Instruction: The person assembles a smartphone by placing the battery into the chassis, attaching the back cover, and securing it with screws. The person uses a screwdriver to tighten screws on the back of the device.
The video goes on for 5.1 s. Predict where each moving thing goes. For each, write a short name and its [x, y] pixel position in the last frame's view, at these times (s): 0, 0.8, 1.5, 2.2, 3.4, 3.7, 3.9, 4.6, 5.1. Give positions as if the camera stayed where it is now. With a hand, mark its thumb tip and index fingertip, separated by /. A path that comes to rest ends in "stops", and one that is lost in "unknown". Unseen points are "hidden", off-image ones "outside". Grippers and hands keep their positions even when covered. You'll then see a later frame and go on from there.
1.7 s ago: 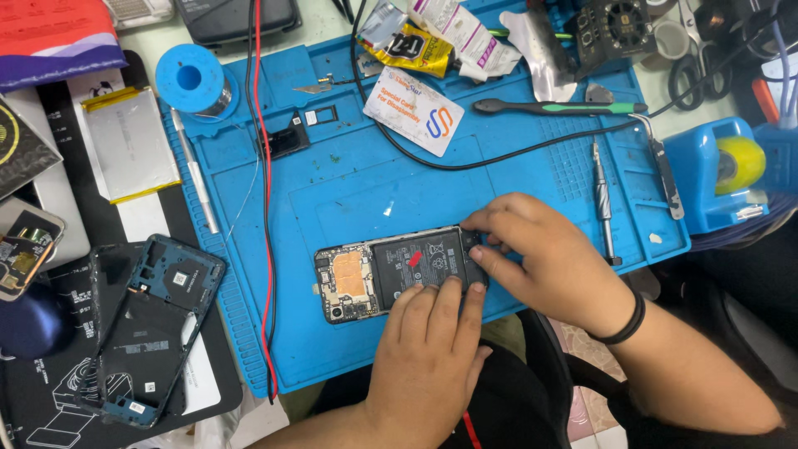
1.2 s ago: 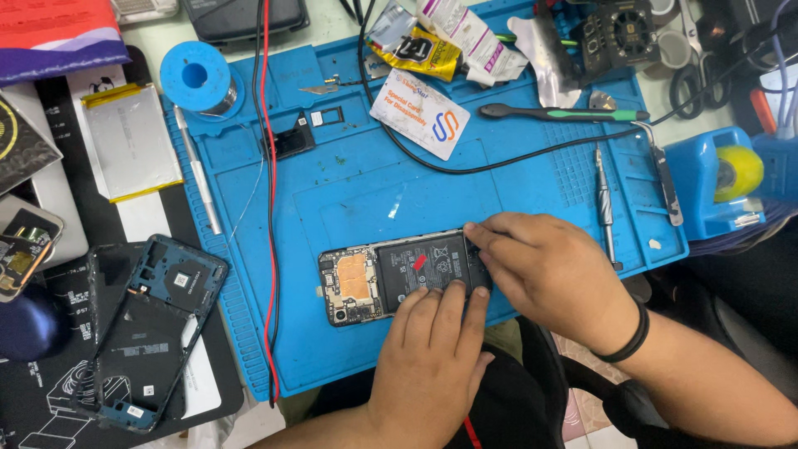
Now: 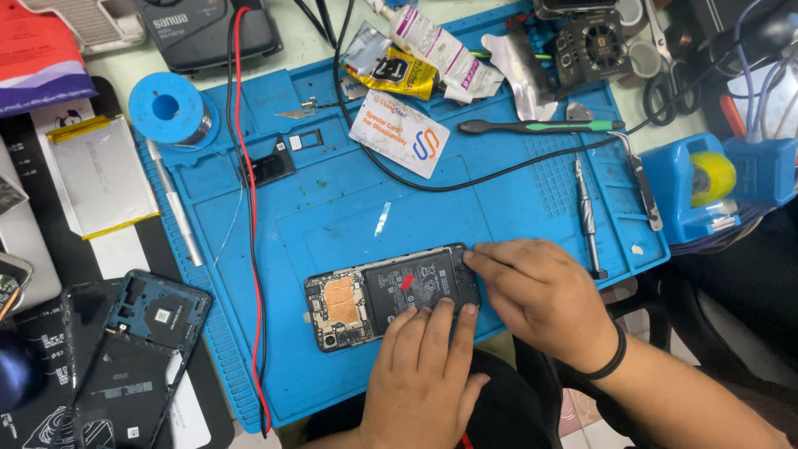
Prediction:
smartphone with exposed battery: [391, 297] [388, 297] [388, 296] [412, 283] [414, 276] [422, 279] [435, 256] [388, 273] [385, 288]
dark blue phone midframe: [137, 364] [137, 364] [137, 364] [137, 364] [167, 387] [215, 370] [258, 364] [337, 318] [370, 293]
left hand: [489, 385]/[473, 311] [483, 387]/[464, 313] [481, 386]/[465, 313] [267, 415]/[205, 363] outside/[191, 311] outside/[234, 306] outside/[273, 304] [382, 421]/[336, 276] [419, 388]/[331, 266]
right hand: [490, 282]/[471, 255] [498, 289]/[472, 268] [478, 290]/[454, 254] [460, 293]/[454, 233] [443, 313]/[421, 237] [440, 285]/[433, 250] [457, 271]/[447, 249] [413, 301]/[404, 253] [422, 318]/[400, 263]

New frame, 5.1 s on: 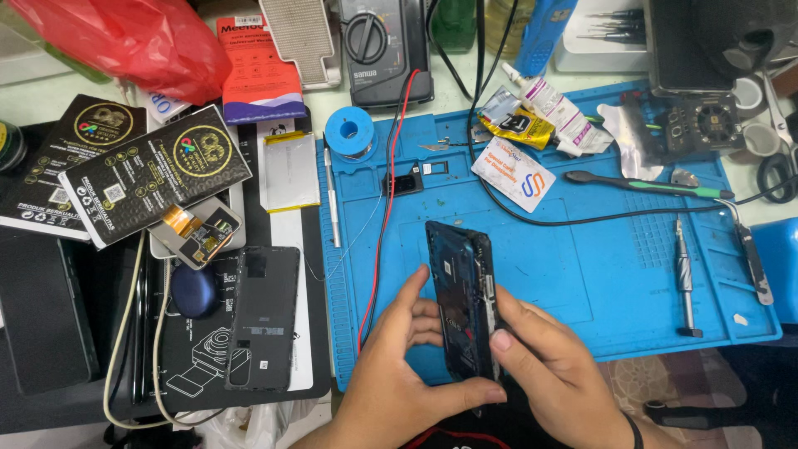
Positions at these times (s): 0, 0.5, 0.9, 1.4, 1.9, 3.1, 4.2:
smartphone with exposed battery: [471, 303] [467, 299] [461, 286] [476, 327] [472, 344] [468, 368] [433, 344]
dark blue phone midframe: [456, 306] [462, 299] [461, 286] [476, 320] [472, 339] [469, 345] hidden
left hand: [491, 397]/[428, 274] [493, 392]/[455, 282] [457, 334]/[457, 275] [462, 363]/[463, 294] [467, 369]/[477, 321] [425, 386]/[438, 325] [422, 368]/[421, 285]
right hand: [500, 339]/[485, 287] [489, 353]/[474, 301] [508, 318]/[512, 279] [535, 316]/[530, 279] [505, 354]/[505, 315] [499, 381]/[530, 321] [457, 326]/[517, 345]

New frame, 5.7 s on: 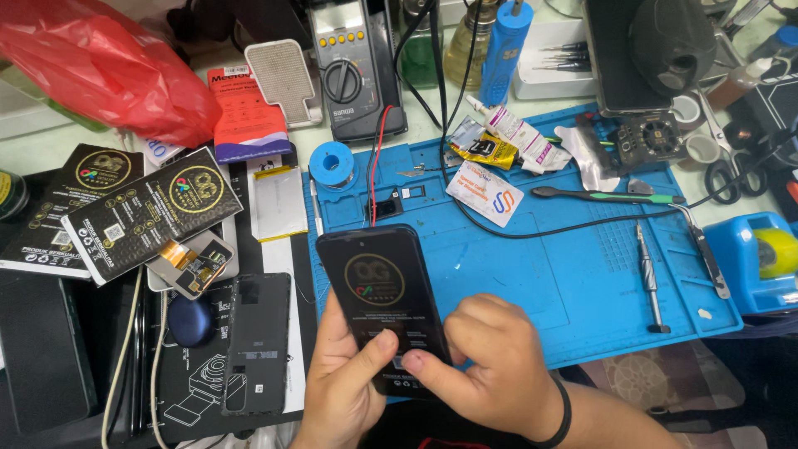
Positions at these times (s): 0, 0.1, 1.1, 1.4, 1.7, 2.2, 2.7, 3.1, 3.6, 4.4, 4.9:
smartphone with exposed battery: [385, 312] [387, 307] [385, 298] [367, 284] [368, 282] [386, 291] [388, 276] [413, 289] [445, 325] [477, 356] [475, 353]
dark blue phone midframe: hidden hidden hidden hidden hidden [386, 291] [388, 276] [413, 289] [445, 325] [477, 356] [475, 353]
left hand: [393, 337]/[370, 266] [393, 332]/[367, 262] [391, 321]/[369, 255] [373, 305]/[349, 245] [372, 307]/[345, 248] [402, 319]/[419, 274] [399, 296]/[388, 259] [425, 309]/[406, 268] [456, 347]/[438, 295] [478, 390]/[468, 319] [476, 382]/[468, 319]
right hand: [414, 357]/[469, 361] [412, 348]/[466, 356] [415, 365]/[471, 368] [417, 368]/[468, 364] [419, 371]/[449, 358] [425, 394]/[451, 344] [471, 341]/[461, 356] [480, 348]/[475, 358] [493, 335]/[478, 347] [556, 298]/[516, 303] [553, 310]/[496, 304]

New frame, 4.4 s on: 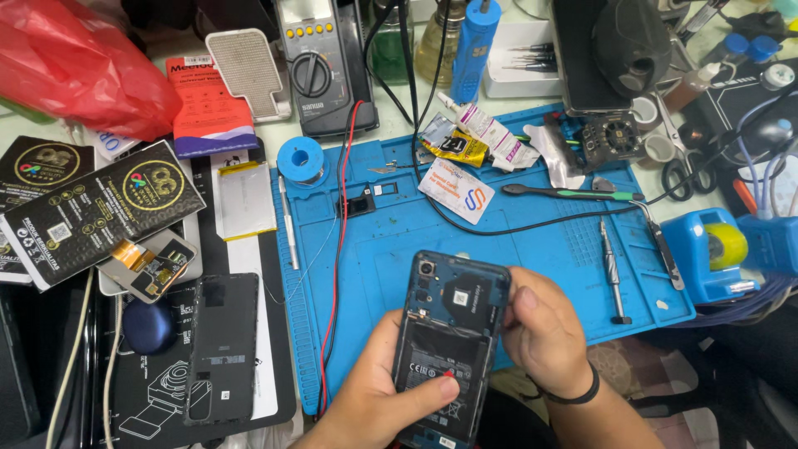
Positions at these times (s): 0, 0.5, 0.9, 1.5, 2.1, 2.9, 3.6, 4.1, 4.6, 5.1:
smartphone with exposed battery: [449, 352] [447, 348] [437, 328] [402, 290] [398, 285] [457, 332] [428, 319] [430, 311] [430, 301] [430, 295]
dark blue phone midframe: [449, 352] [447, 348] [437, 328] [402, 290] [398, 285] [457, 332] [428, 319] [430, 311] [446, 308] hidden
left hand: [450, 385]/[440, 315] [448, 378]/[440, 315] [444, 350]/[427, 297] [418, 306]/[391, 265] [418, 308]/[387, 266] [445, 379]/[468, 322] [448, 405]/[430, 292] [460, 402]/[424, 292] [476, 396]/[424, 282] [478, 385]/[428, 282]
right hand: [525, 293]/[487, 298] [521, 304]/[467, 299] [494, 329]/[456, 322] [466, 347]/[483, 365] [467, 360]/[475, 356] [481, 290]/[464, 267] [450, 340]/[445, 298] [443, 370]/[444, 306] [466, 334]/[456, 301] [467, 330]/[461, 301]

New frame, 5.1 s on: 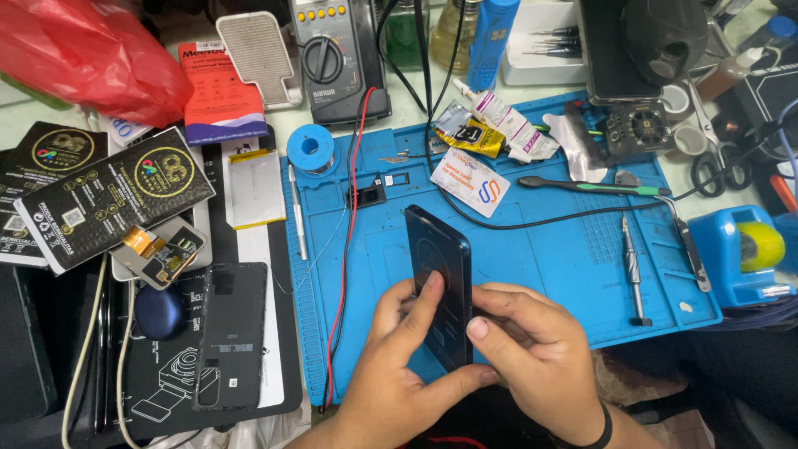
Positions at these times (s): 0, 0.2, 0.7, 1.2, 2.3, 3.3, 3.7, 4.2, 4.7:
smartphone with exposed battery: [440, 289] [442, 290] [438, 287] [435, 292] [427, 295] [430, 298] [444, 300] [455, 303] [447, 292]
left hand: [487, 383]/[438, 276] [487, 382]/[439, 275] [490, 375]/[439, 266] [484, 378]/[434, 274] [475, 380]/[428, 276] [477, 389]/[428, 280] [488, 386]/[443, 284] [498, 388]/[451, 286] [490, 363]/[429, 268]
right hand: [477, 326]/[472, 297] [481, 326]/[477, 299] [484, 311]/[469, 287] [479, 317]/[464, 292] [466, 323]/[458, 303] [467, 328]/[460, 306] [486, 326]/[477, 304] [495, 329]/[482, 308] [475, 330]/[470, 281]

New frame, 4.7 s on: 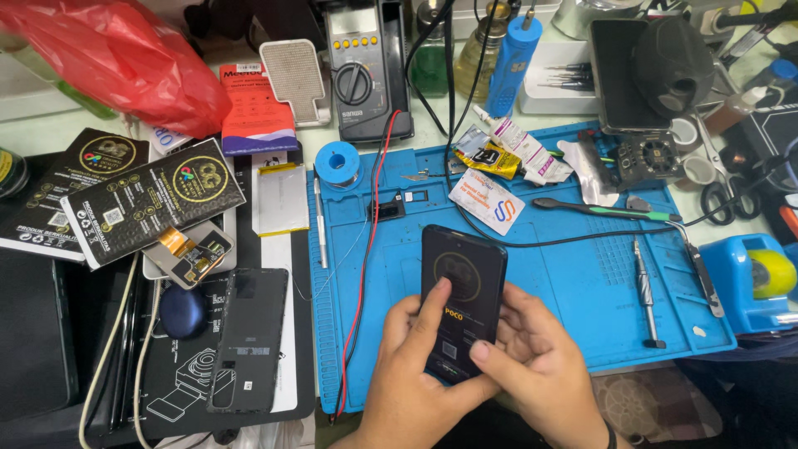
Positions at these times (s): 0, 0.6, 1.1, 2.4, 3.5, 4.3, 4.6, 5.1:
smartphone with exposed battery: [460, 308] [568, 288] [498, 302] [481, 316] stops
dark blue phone midframe: hidden hidden [498, 302] [481, 316] stops
silver precision screwdriver: [645, 291] [645, 291] [645, 291] [645, 291] [477, 243] [512, 343] [501, 343] [523, 327]
left hand: [502, 382]/[443, 284] [431, 364]/[411, 316] [386, 377]/[371, 343] [394, 409]/[359, 353] [465, 399]/[406, 325] [459, 394]/[416, 291] [448, 388]/[409, 305] [425, 368]/[380, 301]
right hand: [488, 348]/[483, 299] [584, 287]/[565, 259] [506, 324]/[485, 303] [525, 349]/[500, 313] [518, 269]/[510, 249] [567, 367]/[548, 345] [564, 382]/[544, 354] [605, 365]/[581, 331]

